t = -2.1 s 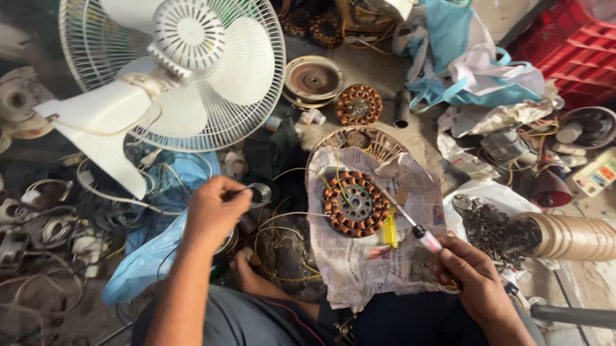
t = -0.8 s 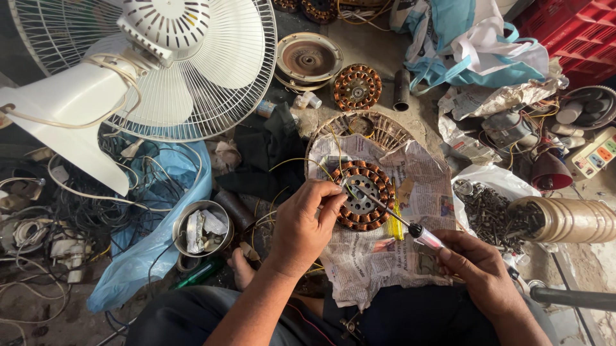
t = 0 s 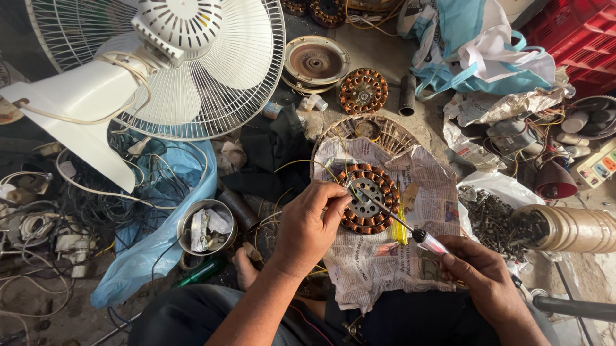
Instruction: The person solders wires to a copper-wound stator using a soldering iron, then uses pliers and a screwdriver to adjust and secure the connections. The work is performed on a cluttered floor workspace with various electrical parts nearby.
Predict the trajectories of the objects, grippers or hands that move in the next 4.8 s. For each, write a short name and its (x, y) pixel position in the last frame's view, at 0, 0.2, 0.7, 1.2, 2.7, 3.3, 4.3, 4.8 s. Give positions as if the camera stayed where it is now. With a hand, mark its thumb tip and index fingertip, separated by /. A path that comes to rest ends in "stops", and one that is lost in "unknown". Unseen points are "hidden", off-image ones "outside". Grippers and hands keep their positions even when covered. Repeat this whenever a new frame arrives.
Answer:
soldering iron with clear handle: (420, 235) (419, 235) (419, 235) (419, 235) (410, 218) stops
left hand: (348, 198)/(341, 192) (349, 198)/(341, 193) (350, 200)/(341, 194) (352, 201)/(343, 194) (321, 179)/(327, 171) stops
right hand: (448, 257)/(436, 244) (447, 256)/(435, 241) (448, 256)/(436, 242) (449, 256)/(436, 243) (440, 245)/(439, 220) (441, 245)/(440, 220) (438, 243)/(437, 220) (439, 240)/(437, 219)

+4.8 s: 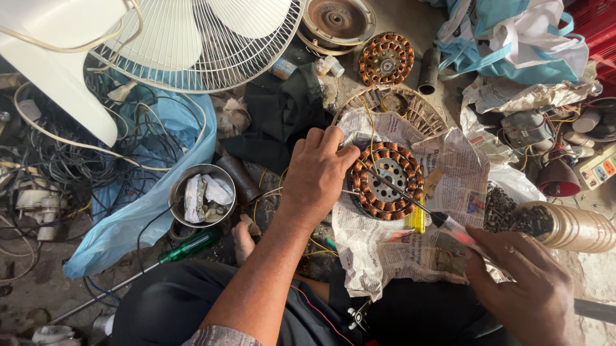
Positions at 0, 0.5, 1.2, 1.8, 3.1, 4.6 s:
soldering iron with clear handle: (440, 220) (444, 221) (440, 219) (441, 218) (448, 220) (409, 131)
right hand: (472, 249)/(475, 226) (476, 254)/(482, 229) (473, 248)/(477, 225) (475, 253)/(480, 227) (480, 254)/(486, 227) (372, 173)/(386, 167)

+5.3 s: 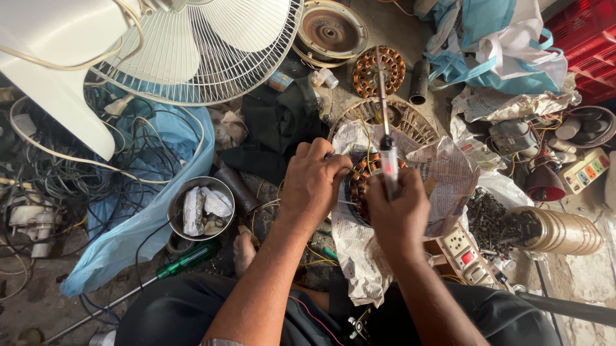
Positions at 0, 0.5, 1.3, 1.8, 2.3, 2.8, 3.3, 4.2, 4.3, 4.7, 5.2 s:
soldering iron with clear handle: (387, 144) (428, 219) (432, 231) (434, 233) (435, 229) (436, 229) (440, 231) (486, 264) (472, 262) (463, 254) (474, 217)
small coil of silver solder wire: hidden (332, 158) (335, 158) (334, 158) (335, 158) (336, 158) (336, 159) (329, 146) (328, 145) (324, 138) (354, 160)
left hand: (350, 170)/(348, 165) (347, 167)/(350, 164) (347, 170)/(350, 166) (346, 169)/(349, 164) (344, 171)/(350, 165) (341, 169)/(351, 162) (340, 170)/(351, 164) (341, 167)/(341, 161) (340, 167)/(342, 160) (316, 137)/(323, 117) (343, 155)/(346, 137)
right hand: (374, 179)/(384, 186) (461, 253)/(471, 235) (468, 266)/(477, 246) (470, 266)/(478, 246) (473, 263)/(481, 244) (474, 263)/(481, 242) (477, 262)/(485, 241) (507, 303)/(518, 291) (499, 303)/(512, 287) (487, 292)/(499, 278) (475, 266)/(465, 243)

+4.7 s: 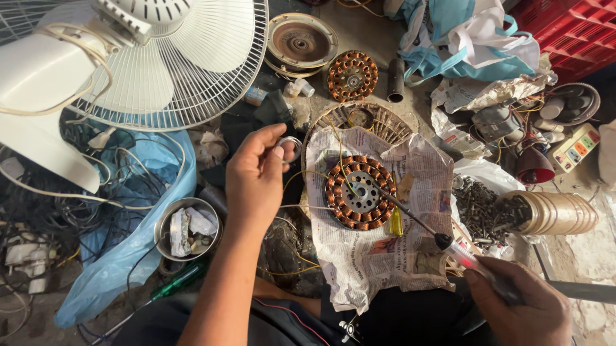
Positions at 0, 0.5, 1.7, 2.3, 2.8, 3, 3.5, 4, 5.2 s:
soldering iron with clear handle: (444, 241) (447, 203) (419, 165) (431, 234) (406, 237) (403, 236) stops
small coil of silver solder wire: (289, 149) (319, 165) (355, 192) (322, 180) stops
left hand: (281, 149)/(284, 129) (308, 162)/(308, 144) (344, 187)/(342, 187) (314, 172)/(309, 169) stops
right hand: (471, 276)/(481, 260) (454, 251)/(444, 230) (381, 208)/(393, 199) (462, 270)/(472, 250) (437, 271)/(442, 252) (434, 268)/(439, 250) (436, 270)/(440, 247) (431, 266)/(437, 247) (432, 267)/(437, 248)

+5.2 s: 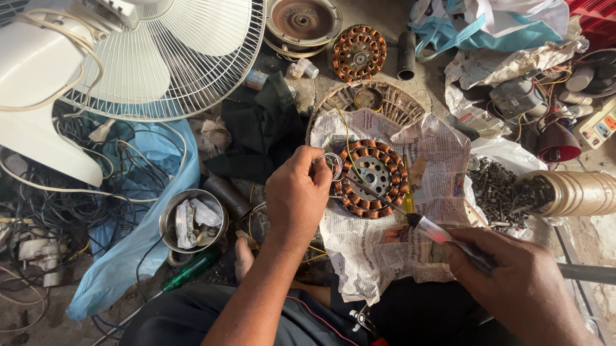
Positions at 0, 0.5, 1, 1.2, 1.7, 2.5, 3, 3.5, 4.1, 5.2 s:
soldering iron with clear handle: (415, 220) (419, 219) (414, 220) (421, 219) (413, 221) (427, 215) (468, 229) (454, 235) (424, 233) (417, 229)
yellow lead wire with green sleeve: (347, 135) (347, 135) (347, 135) (347, 135) (347, 135) (347, 135) (347, 135) (356, 128) (359, 120) (359, 123)
left hand: (322, 158)/(318, 155) (322, 158)/(317, 155) (322, 159)/(318, 156) (323, 158)/(318, 155) (323, 158)/(319, 154) (322, 153)/(318, 151) (299, 137)/(296, 145) (356, 145)/(344, 146) (354, 131)/(343, 128) (356, 130)/(347, 130)
right hand: (449, 254)/(454, 234) (452, 253)/(458, 230) (447, 254)/(455, 232) (454, 253)/(460, 231) (446, 253)/(455, 232) (461, 252)/(470, 232) (496, 266)/(499, 253) (481, 271)/(486, 260) (455, 263)/(462, 248) (448, 261)/(455, 241)

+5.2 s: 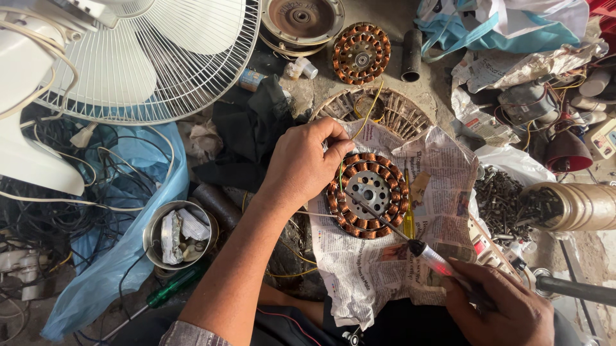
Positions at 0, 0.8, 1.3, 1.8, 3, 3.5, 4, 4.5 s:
soldering iron with clear handle: (417, 247) (415, 243) (414, 244) (435, 239) (420, 241) (428, 240) (420, 243) (419, 241)
left hand: (352, 143)/(343, 142) (342, 160)/(345, 154) (346, 162)/(347, 154) (344, 165)/(347, 154) (347, 166)/(346, 157) stops
right hand: (449, 284)/(457, 263) (454, 285)/(455, 256) (453, 288)/(452, 257) (472, 283)/(479, 254) (459, 280)/(461, 248) (465, 284)/(470, 253) (457, 283)/(462, 252) (459, 284)/(462, 252)

